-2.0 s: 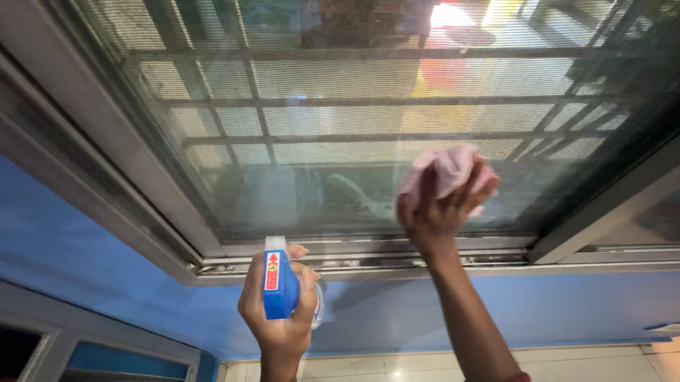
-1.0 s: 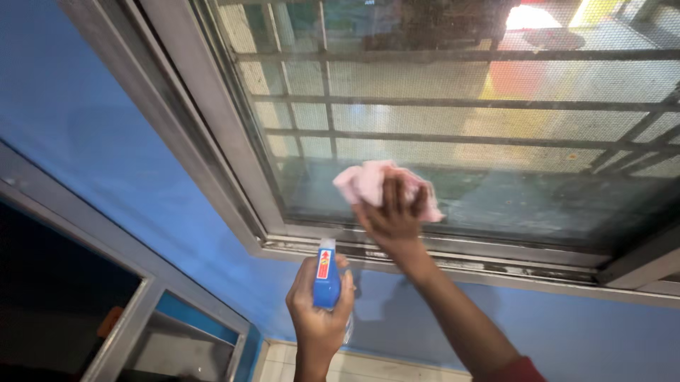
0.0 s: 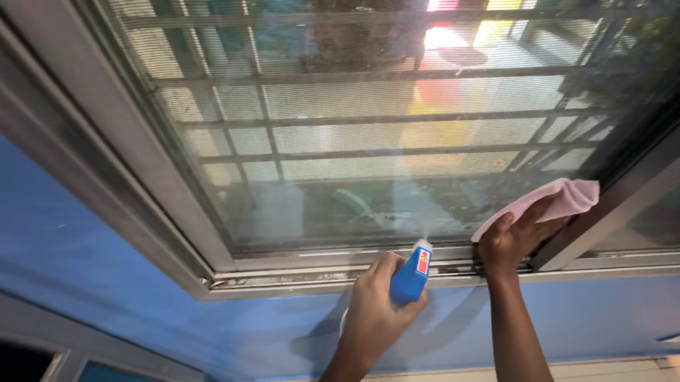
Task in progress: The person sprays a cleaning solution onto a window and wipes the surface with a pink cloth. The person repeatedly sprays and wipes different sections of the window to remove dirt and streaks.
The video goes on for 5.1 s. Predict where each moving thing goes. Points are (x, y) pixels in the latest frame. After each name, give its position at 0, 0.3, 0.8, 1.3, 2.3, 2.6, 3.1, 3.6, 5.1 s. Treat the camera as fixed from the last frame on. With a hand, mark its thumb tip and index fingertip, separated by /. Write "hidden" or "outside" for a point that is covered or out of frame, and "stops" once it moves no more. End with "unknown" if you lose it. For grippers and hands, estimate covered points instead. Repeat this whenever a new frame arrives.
spray bottle with blue trigger head: (404, 286) (347, 281) (269, 303) (300, 294) (270, 297) (269, 296) (288, 298) (310, 296) (295, 283)
pink cloth: (542, 207) (526, 211) (274, 216) (448, 144) (303, 90) (245, 132) (508, 8) (600, 133) hidden
left hand: (425, 286)/(407, 270) (366, 267)/(350, 253) (289, 281)/(277, 270) (323, 275)/(311, 259) (290, 276)/(282, 264) (290, 274)/(282, 267) (309, 279)/(298, 262) (331, 281)/(322, 267) (316, 267)/(302, 247)
right hand: (506, 212)/(555, 194) (488, 216)/(536, 194) (257, 252)/(243, 224) (397, 160)/(424, 126) (262, 116)/(254, 67) (224, 169)/(217, 137) outside (551, 141)/(613, 118) unknown

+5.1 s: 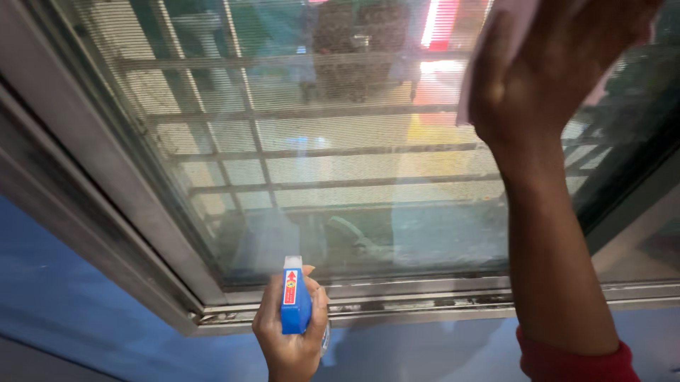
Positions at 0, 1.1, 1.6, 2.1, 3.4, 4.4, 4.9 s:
spray bottle with blue trigger head: (297, 309) (278, 324) (196, 346) (154, 356) (318, 298) (299, 294) (312, 298)
pink cloth: hidden hidden hidden (122, 35) (556, 159) (349, 227) (547, 210)
left hand: (318, 291)/(304, 270) (299, 301)/(289, 295) (221, 321)/(203, 302) (180, 334)/(167, 315) (341, 280)/(328, 268) (324, 281)/(282, 245) (335, 281)/(303, 260)

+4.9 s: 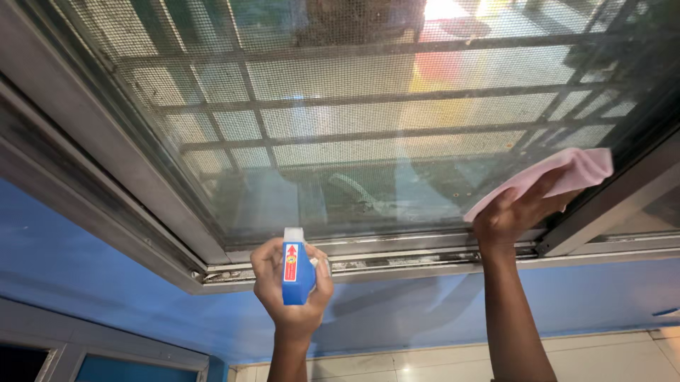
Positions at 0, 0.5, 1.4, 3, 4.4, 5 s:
spray bottle with blue trigger head: (299, 280) (307, 262) (290, 263) (292, 256) (297, 248) (266, 237)
pink cloth: (547, 180) (384, 188) (362, 136) (627, 10) hidden outside
left hand: (323, 261)/(288, 240) (328, 252)/(313, 243) (311, 257)/(298, 244) (310, 250)/(297, 241) (317, 244)/(291, 230) (283, 224)/(264, 205)
right hand: (512, 188)/(565, 168) (354, 210)/(356, 183) (320, 166)/(322, 119) outside unknown

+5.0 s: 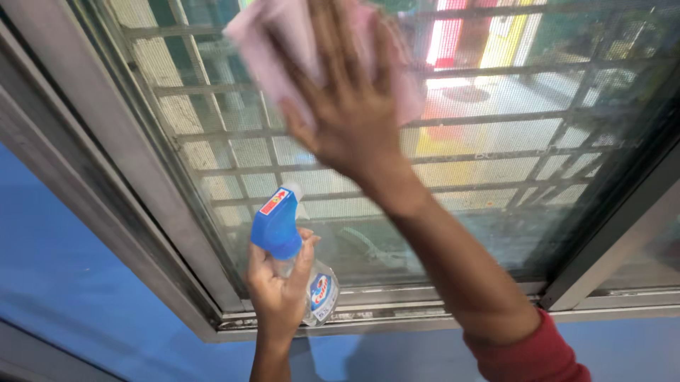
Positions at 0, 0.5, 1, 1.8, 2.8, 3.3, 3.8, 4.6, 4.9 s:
spray bottle with blue trigger head: (292, 255) (315, 260) (315, 269) (307, 277) (292, 277) (287, 276) (291, 282) (290, 281) (285, 280)
pink cloth: (324, 58) (648, 87) (388, 154) (603, 65) (379, 44) outside hidden hidden (638, 26)
left hand: (307, 243)/(292, 226) (330, 254)/(316, 234) (332, 264)/(316, 253) (321, 270)/(306, 258) (307, 274)/(292, 261) (300, 273)/(286, 259) (306, 278)/(291, 266) (302, 276)/(289, 264) (297, 274)/(286, 262)
right hand: (285, 89)/(284, 21) (591, 90)/(672, 45) (356, 177)/(359, 138) (571, 62)/(649, 19) (326, 66)/outside (671, 65)/outside unknown

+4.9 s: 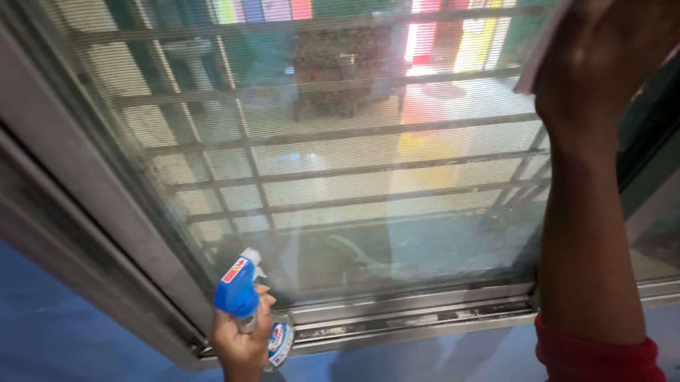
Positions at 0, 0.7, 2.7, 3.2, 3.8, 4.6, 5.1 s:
pink cloth: (584, 32) (557, 96) hidden hidden (270, 131) (653, 96) (530, 87)
right hand: (598, 6)/outside (511, 114)/(576, 69) unknown

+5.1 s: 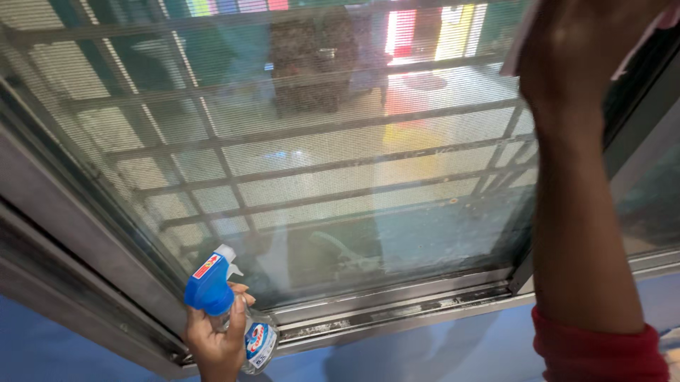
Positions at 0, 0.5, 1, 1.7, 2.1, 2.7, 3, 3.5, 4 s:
spray bottle with blue trigger head: (226, 307) (236, 314) (230, 310) (234, 309) (234, 309) (237, 307) (238, 307) (232, 297) (254, 325)
pink cloth: (476, 64) (335, 58) (164, 49) (574, 84) (416, 100) (416, 143) (601, 127) (350, 223) (498, 157)
left hand: (238, 300)/(221, 282) (250, 307)/(239, 295) (241, 302)/(230, 289) (247, 300)/(230, 284) (248, 300)/(233, 286) (251, 300)/(236, 285) (252, 299)/(239, 286) (246, 291)/(234, 279) (264, 315)/(257, 307)

